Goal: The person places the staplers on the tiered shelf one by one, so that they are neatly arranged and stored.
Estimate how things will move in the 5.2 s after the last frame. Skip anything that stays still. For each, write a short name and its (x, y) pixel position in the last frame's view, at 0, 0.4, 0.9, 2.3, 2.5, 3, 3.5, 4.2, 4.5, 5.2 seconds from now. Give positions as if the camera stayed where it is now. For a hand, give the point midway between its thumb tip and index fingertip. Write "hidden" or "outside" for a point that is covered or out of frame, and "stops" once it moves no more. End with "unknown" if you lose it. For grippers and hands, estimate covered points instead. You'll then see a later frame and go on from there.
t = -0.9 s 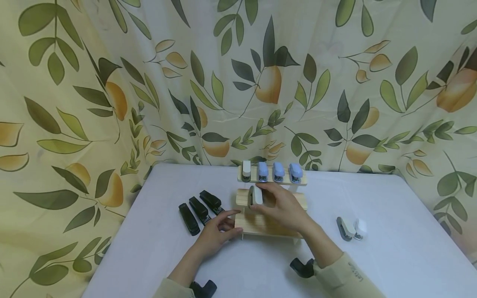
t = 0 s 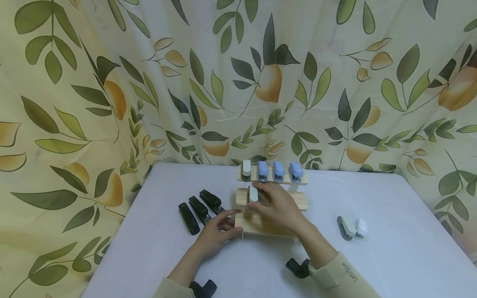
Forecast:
right hand: (259, 194) (258, 194) (258, 194) (275, 196) (281, 196) (296, 197) (313, 199) (330, 205) (336, 209) (347, 220)

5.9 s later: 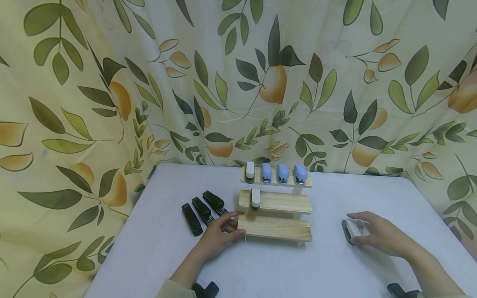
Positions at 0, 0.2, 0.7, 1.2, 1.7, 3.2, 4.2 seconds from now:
pale green mini stapler: (351, 230) (351, 230) (351, 231) (351, 231) (350, 230) (336, 217) (318, 210)
right hand: (356, 226) (356, 226) (355, 227) (355, 228) (353, 227) (339, 216) (322, 208)

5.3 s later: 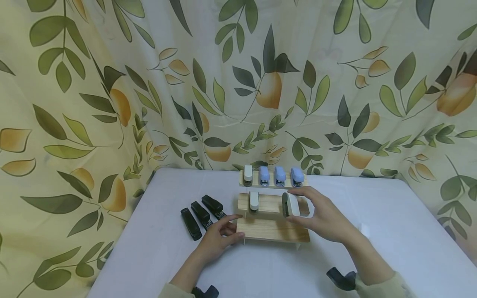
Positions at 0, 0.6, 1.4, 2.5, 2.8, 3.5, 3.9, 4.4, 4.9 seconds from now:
pale green mini stapler: (291, 205) (280, 203) (272, 202) stops
right hand: (295, 205) (285, 203) (278, 201) (275, 199) (275, 199) (274, 199) (275, 199) (276, 200) (285, 204)

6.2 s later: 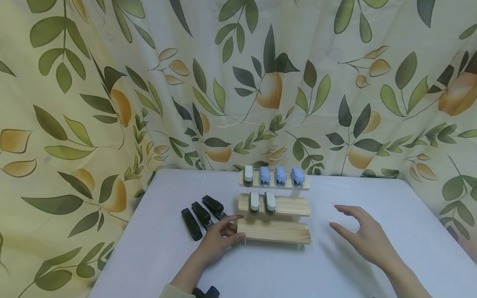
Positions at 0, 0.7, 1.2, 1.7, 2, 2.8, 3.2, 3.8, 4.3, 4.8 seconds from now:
white mini stapler: (365, 234) (365, 234) (365, 234) (365, 234) (364, 231) (365, 232) (363, 232) (355, 228) (347, 223) (338, 218)
right hand: (339, 214) (361, 222) (365, 226) (370, 227) (371, 227) (369, 228) (368, 228) (361, 225) (351, 221) (341, 216)

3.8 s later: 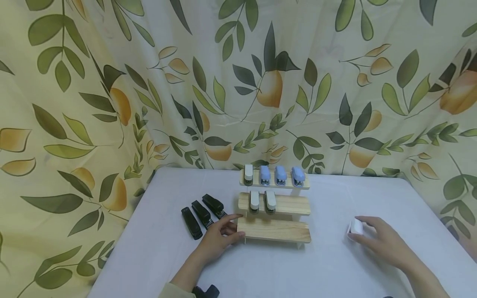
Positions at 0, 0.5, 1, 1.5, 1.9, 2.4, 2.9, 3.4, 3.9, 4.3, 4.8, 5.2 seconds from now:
white mini stapler: (356, 228) (347, 223) (338, 217) (329, 211) (321, 207) (312, 204) (302, 203) (294, 203) (292, 202) stops
right hand: (361, 224) (351, 221) (342, 216) (332, 209) (325, 204) (316, 202) (306, 200) (298, 201) stops

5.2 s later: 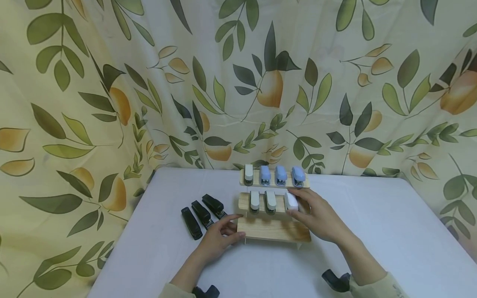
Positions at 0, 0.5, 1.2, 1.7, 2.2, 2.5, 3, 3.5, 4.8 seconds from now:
right hand: (295, 199) (295, 199) (295, 199) (300, 199) (308, 201) (315, 202) (317, 209) (312, 219) (308, 230)

